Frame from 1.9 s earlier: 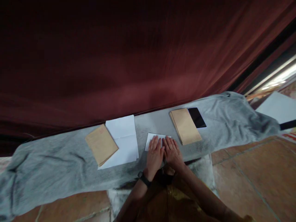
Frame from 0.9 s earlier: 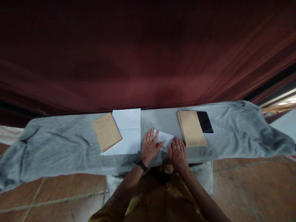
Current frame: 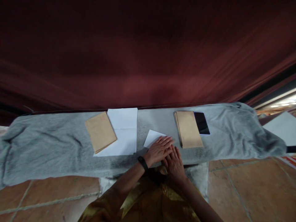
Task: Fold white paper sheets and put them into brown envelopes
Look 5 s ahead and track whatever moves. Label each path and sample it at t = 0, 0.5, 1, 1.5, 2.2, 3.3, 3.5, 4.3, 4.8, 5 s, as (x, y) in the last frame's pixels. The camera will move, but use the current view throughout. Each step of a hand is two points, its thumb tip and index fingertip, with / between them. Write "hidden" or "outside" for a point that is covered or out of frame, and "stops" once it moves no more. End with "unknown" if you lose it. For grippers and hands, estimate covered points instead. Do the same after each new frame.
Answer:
folded white paper sheet: (158, 142) (158, 143) (159, 144) (159, 144) (158, 135) (160, 140) stops
left hand: (172, 151)/(174, 142) (171, 147)/(172, 137) (159, 148)/(158, 138) (157, 153)/(160, 147) (149, 135)/(143, 124) (163, 158)/(161, 146) (166, 165)/(165, 150) (164, 164)/(168, 152) stops
right hand: (164, 159)/(162, 150) (163, 159)/(163, 149) (163, 160)/(166, 148) (163, 159)/(166, 147) (169, 144)/(167, 145) (158, 143)/(153, 139) (157, 141)/(153, 134) (170, 142)/(170, 139) (169, 137)/(168, 136) (169, 136)/(168, 134)

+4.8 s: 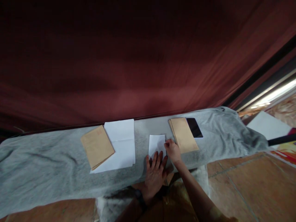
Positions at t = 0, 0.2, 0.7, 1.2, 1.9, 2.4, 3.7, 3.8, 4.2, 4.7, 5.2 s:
left hand: (166, 170)/(167, 157) (166, 170)/(168, 158) (157, 160)/(158, 150) (160, 145)/(158, 136) (164, 144)/(166, 137) (164, 156)/(168, 148) (166, 177)/(165, 162) (166, 177)/(165, 162) (166, 177)/(167, 161) (166, 178)/(165, 164) (166, 178)/(167, 162)
right hand: (167, 144)/(166, 144) (167, 143)/(165, 142) (162, 162)/(159, 153) (160, 166)/(156, 158) (164, 169)/(158, 160) (167, 167)/(163, 165) (155, 151)/(150, 145) (155, 148)/(150, 141) (156, 141)/(153, 133) (153, 156)/(147, 150) (155, 143)/(152, 137)

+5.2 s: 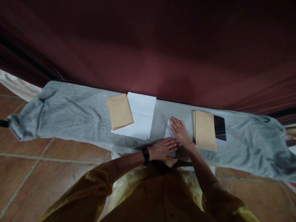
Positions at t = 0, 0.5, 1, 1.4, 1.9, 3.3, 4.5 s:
left hand: (174, 161)/(179, 148) (173, 161)/(175, 150) (172, 159)/(173, 151) (172, 149)/(175, 144) (180, 137)/(182, 127) (181, 140)/(185, 131) (179, 133)/(182, 125)
right hand: (172, 128)/(170, 120) (174, 143)/(171, 135) (175, 150)/(173, 140) (175, 154)/(173, 143) (175, 154)/(173, 145) (176, 157)/(174, 145) (176, 157)/(174, 145)

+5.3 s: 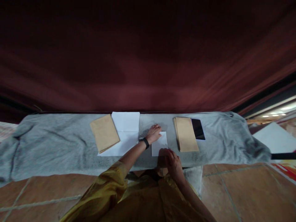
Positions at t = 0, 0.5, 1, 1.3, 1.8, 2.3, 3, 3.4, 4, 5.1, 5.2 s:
folded white paper sheet: (160, 144) (168, 137) (161, 147) (161, 149) (161, 149) (161, 150) (161, 150) (160, 149) stops
left hand: (161, 135)/(161, 134) (162, 139)/(166, 141) (157, 157)/(162, 152) (161, 164)/(165, 155) (161, 165)/(166, 155) (161, 164)/(166, 155) (161, 164)/(165, 155) (161, 164)/(164, 153) (164, 153)/(165, 143) (168, 148)/(169, 140) (165, 148)/(166, 139)
right hand: (167, 157)/(165, 151) (176, 147)/(173, 141) (170, 159)/(164, 151) (168, 159)/(164, 151) (168, 159)/(164, 150) (168, 159)/(164, 150) (167, 157)/(164, 149) stops

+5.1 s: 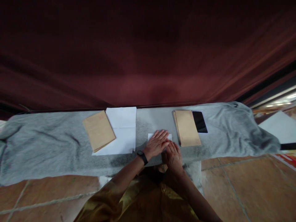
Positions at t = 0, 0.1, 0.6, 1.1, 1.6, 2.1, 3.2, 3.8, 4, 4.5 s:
brown envelope: (99, 130) (99, 130) (99, 130) (99, 130) (99, 130) (99, 130) (98, 130) (135, 136) (138, 136) (142, 137)
left hand: (168, 144)/(169, 135) (164, 143)/(165, 134) (158, 146)/(160, 136) (153, 146)/(152, 135) (163, 158)/(163, 146) (160, 160)/(158, 146) (99, 141)/(88, 140) (137, 147)/(136, 147) (140, 146)/(143, 146) (152, 157)/(150, 153)
right hand: (167, 152)/(164, 143) (167, 153)/(165, 142) (158, 145)/(159, 135) (163, 147)/(169, 136) (165, 146)/(167, 136) (163, 139)/(161, 133) (157, 148)/(158, 137) (151, 143)/(148, 140) (151, 144)/(149, 144) (156, 142)/(153, 139)

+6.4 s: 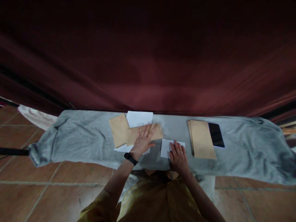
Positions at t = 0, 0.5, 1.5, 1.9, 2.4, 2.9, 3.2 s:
folded white paper sheet: (173, 149) (174, 150) (173, 150) (173, 149) (174, 150) (174, 141) (172, 148)
left hand: (154, 144)/(156, 129) (172, 166)/(169, 148) (176, 159)/(173, 146) (173, 154)/(174, 143) (172, 155)/(173, 144) (166, 150)/(172, 145) (163, 159)/(168, 157)
right hand: (171, 153)/(171, 144) (174, 154)/(176, 144) (176, 159)/(181, 148) (182, 154)/(180, 145) (181, 146)/(181, 142) (184, 146)/(178, 144) (184, 162)/(177, 157)

